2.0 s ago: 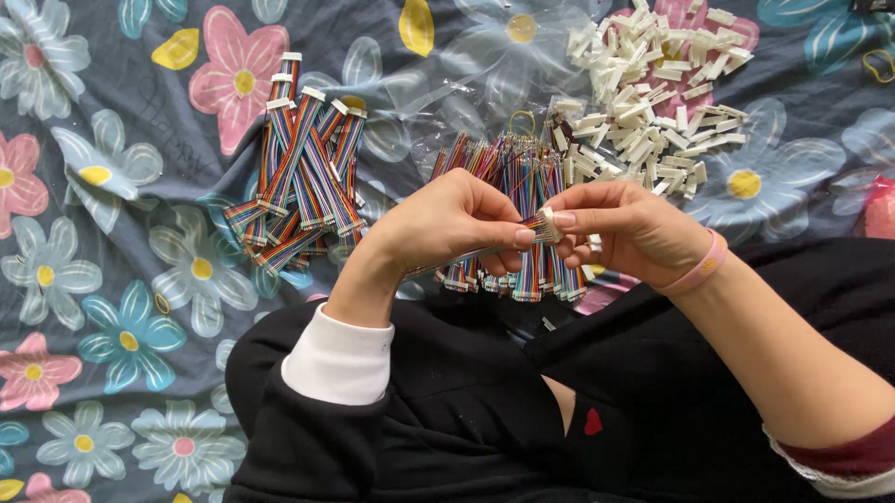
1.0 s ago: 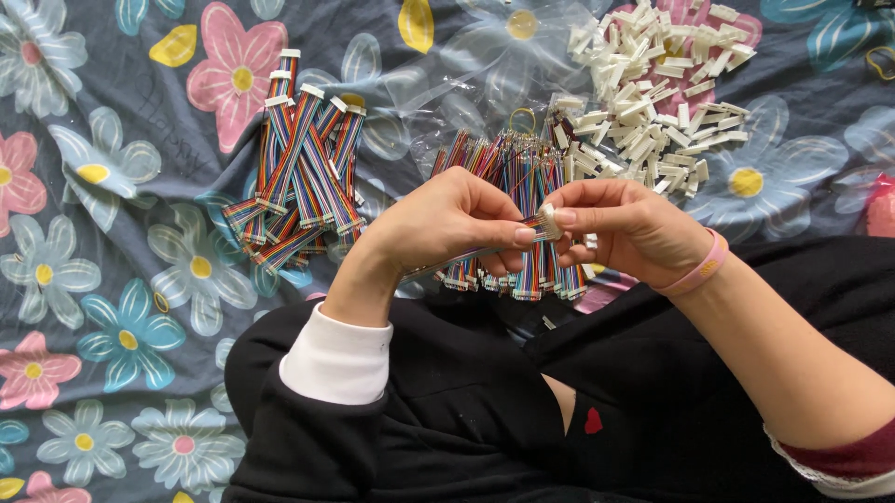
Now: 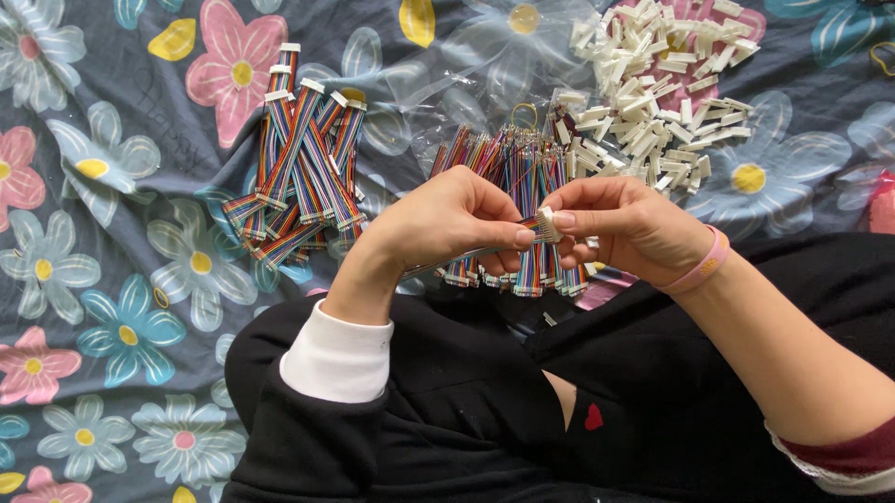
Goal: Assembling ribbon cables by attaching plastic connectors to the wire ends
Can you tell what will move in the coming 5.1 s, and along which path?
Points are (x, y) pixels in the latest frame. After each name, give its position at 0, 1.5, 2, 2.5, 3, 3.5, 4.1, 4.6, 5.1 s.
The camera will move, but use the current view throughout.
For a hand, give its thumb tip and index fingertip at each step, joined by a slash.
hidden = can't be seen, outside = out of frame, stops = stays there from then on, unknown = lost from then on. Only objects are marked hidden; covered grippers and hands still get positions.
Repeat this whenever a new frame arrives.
rainbow ribbon cable: (468, 250) (472, 247) (465, 233) (464, 228) (463, 227) (458, 230) (297, 145) stops
white plastic connector: (548, 224) (542, 215) (540, 213) (545, 205) (541, 202) (538, 208) (318, 87) stops
rainbow ribbon cable: hidden hidden hidden hidden hidden hidden hidden (571, 240) (542, 126)
left hand: (531, 245)/(527, 250) (518, 226)/(524, 244) (521, 227)/(520, 245) (528, 223)/(531, 241) (528, 217)/(525, 226) (521, 207)/(528, 220) (483, 200)/(473, 174) (520, 233)/(520, 206) (560, 204)/(586, 200)
right hand: (558, 222)/(545, 216) (543, 222)/(539, 211) (539, 224)/(536, 213) (544, 215)/(542, 208) (541, 204)/(539, 198) (538, 218)/(535, 209) (513, 297)/(555, 307) (626, 281)/(687, 315) (574, 206)/(587, 241)

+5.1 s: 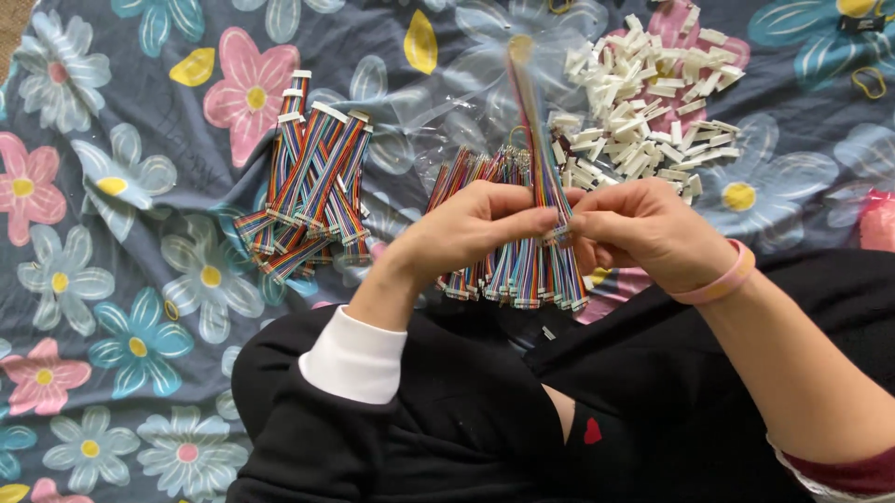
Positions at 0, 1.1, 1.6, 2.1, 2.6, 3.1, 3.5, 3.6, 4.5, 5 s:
rainbow ribbon cable: (537, 147) (519, 152) (506, 225) (514, 274) (509, 260) (517, 266) (513, 263) (516, 265) (516, 262) (511, 237)
left hand: (554, 220)/(580, 216) (549, 177)/(559, 176) (522, 166)/(535, 169) (553, 235)/(559, 238) (564, 229)/(564, 234) (572, 230)/(577, 229) (566, 229)/(570, 229) (570, 225)/(575, 228) (574, 223)/(575, 232) (567, 201)/(573, 206)
right hand: (569, 222)/(582, 255) (544, 239)/(545, 248) (543, 238)/(534, 260) (568, 197)/(553, 201) (563, 194)/(554, 199) (568, 186)/(559, 199) (570, 183)/(564, 203) (572, 184)/(566, 205) (567, 197)/(556, 197) (595, 182)/(554, 156)

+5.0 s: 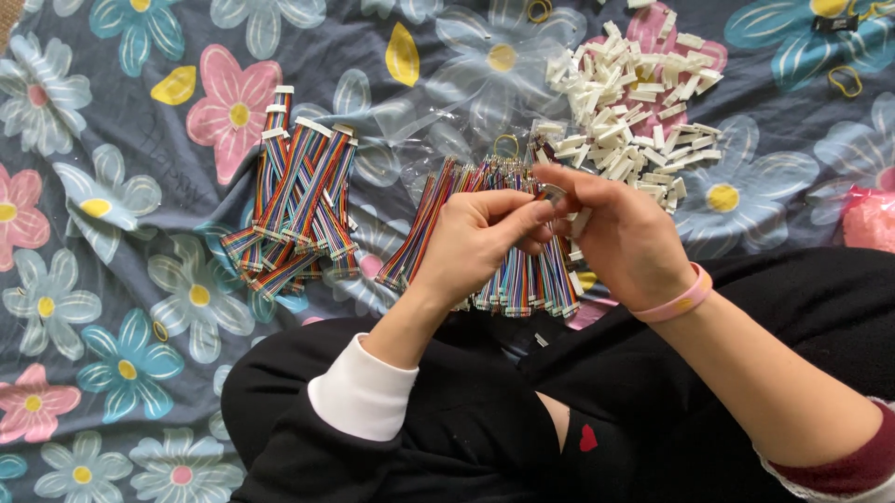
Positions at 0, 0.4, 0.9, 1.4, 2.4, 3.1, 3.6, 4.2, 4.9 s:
rainbow ribbon cable: (496, 246) (485, 257) (480, 269) (474, 272) (467, 278) (458, 263) (448, 264) (451, 252) (292, 202)
white plastic connector: (555, 197) (553, 216) (548, 233) (550, 237) (539, 243) (529, 234) (525, 242) (528, 223) (316, 148)
left hand: (550, 208)/(557, 213) (545, 232)/(555, 237) (548, 251)/(557, 254) (534, 262)/(536, 268) (528, 264)/(528, 272) (525, 252)/(529, 264) (513, 262)/(515, 277) (514, 240)/(510, 250) (410, 189)/(390, 151)
right hand: (578, 188)/(536, 164) (549, 225)/(527, 198) (558, 239)/(541, 232) (564, 238)/(549, 234) (553, 246)/(541, 238) (534, 240)/(527, 232) (523, 248)/(522, 239) (528, 224)/(524, 217) (569, 198)/(586, 130)

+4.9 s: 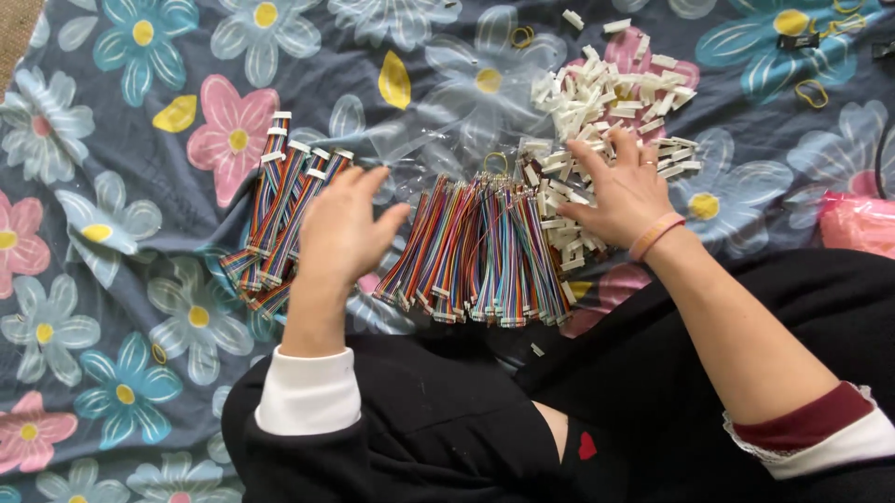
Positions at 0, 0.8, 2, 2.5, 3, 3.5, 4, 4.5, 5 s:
rainbow ribbon cable: hidden hidden (488, 209) (519, 148) (490, 163) (463, 214) (495, 279) (502, 285) (489, 267)
left hand: (405, 207)/(385, 172) (430, 235)/(423, 231) (479, 234)/(479, 242) (511, 211)/(525, 200) (527, 204)/(533, 198) (426, 145)/(446, 139) (531, 235)/(535, 240) (548, 240)/(549, 248) (537, 222)/(540, 229)
right hand: (558, 211)/(571, 147) (590, 139)/(596, 134) (498, 276)/(500, 293) (517, 243)/(505, 248) (520, 256)/(516, 261) (501, 288)/(494, 301) (532, 210)/(526, 214) (522, 209)/(515, 215) (553, 176)/(539, 207)

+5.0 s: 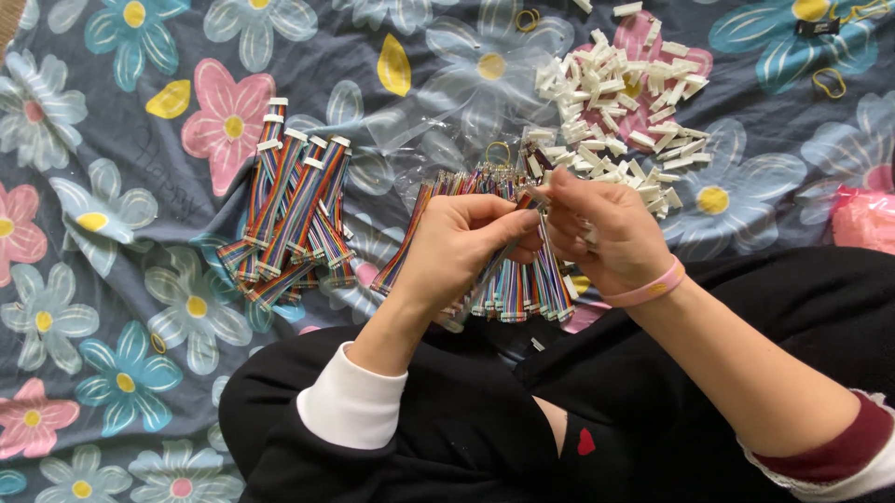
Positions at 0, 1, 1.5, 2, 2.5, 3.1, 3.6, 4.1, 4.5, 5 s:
rainbow ribbon cable: (487, 265) (475, 268) (466, 277) (463, 278) stops
white plastic connector: hidden (548, 227) (536, 233) (532, 236) (532, 242) (529, 244) (531, 242) stops
left hand: (537, 220)/(540, 226) (538, 248)/(550, 250) (519, 260)/(524, 263) (516, 263)/(517, 265) (513, 263)/(513, 268) (509, 268)/(513, 272) (512, 267)/(514, 273) (512, 265)/(513, 274) (513, 266)/(512, 273) (514, 264)/(516, 267)
right hand: (554, 171)/(540, 204) (543, 210)/(532, 210) (542, 238)/(522, 222) (546, 242)/(526, 222) (543, 247)/(527, 227) (538, 248)/(524, 233) (541, 244)/(525, 230) stops

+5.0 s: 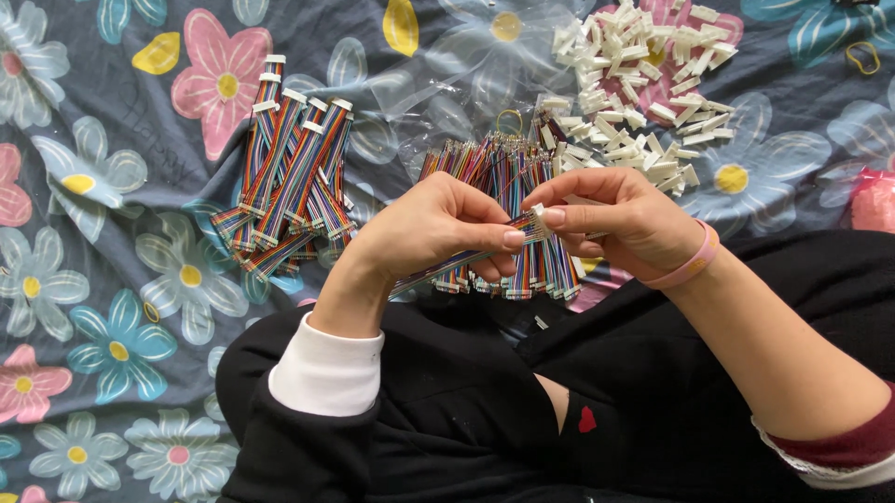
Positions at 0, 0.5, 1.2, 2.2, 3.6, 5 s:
white plastic connector: (541, 218) (548, 216) (565, 216) hidden (543, 198) (537, 218)
left hand: (521, 247)/(522, 249) (520, 224)/(527, 225) (535, 238)/(538, 241) (537, 220)/(541, 228) (529, 223)/(533, 227) (517, 241)/(517, 246)
right hand: (550, 221)/(535, 207) (549, 206)/(530, 200) (554, 186)/(541, 205) (557, 184)/(538, 198) (557, 208)/(540, 187) (548, 223)/(539, 211)

